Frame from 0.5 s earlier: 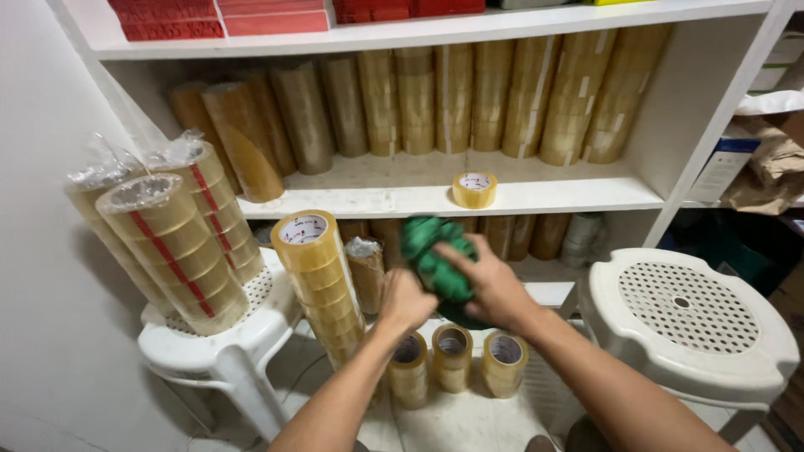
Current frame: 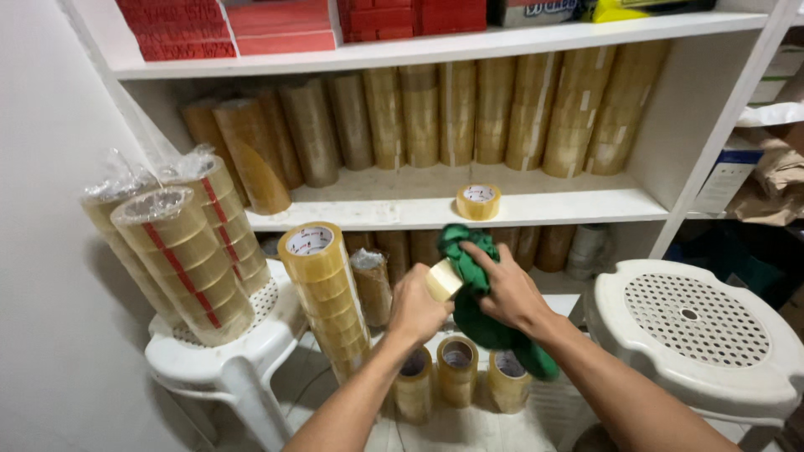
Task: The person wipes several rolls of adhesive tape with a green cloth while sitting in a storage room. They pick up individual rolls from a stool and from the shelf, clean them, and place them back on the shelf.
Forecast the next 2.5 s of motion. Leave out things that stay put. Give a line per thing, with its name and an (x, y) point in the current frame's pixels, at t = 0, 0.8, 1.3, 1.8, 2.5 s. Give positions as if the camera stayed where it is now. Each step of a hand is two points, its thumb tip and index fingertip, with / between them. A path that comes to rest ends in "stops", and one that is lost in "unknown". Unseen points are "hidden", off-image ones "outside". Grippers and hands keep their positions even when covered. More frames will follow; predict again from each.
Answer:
green cloth: (480, 299) (475, 311) (471, 301) (442, 270) (473, 296)
left hand: (447, 314)/(434, 292) (447, 309)/(436, 282) (445, 310)/(430, 289) (441, 299)/(435, 285) (447, 312)/(434, 291)
right hand: (482, 309)/(459, 253) (470, 305)/(463, 244) (481, 311)/(453, 253) (456, 311)/(432, 270) (479, 300)/(460, 247)

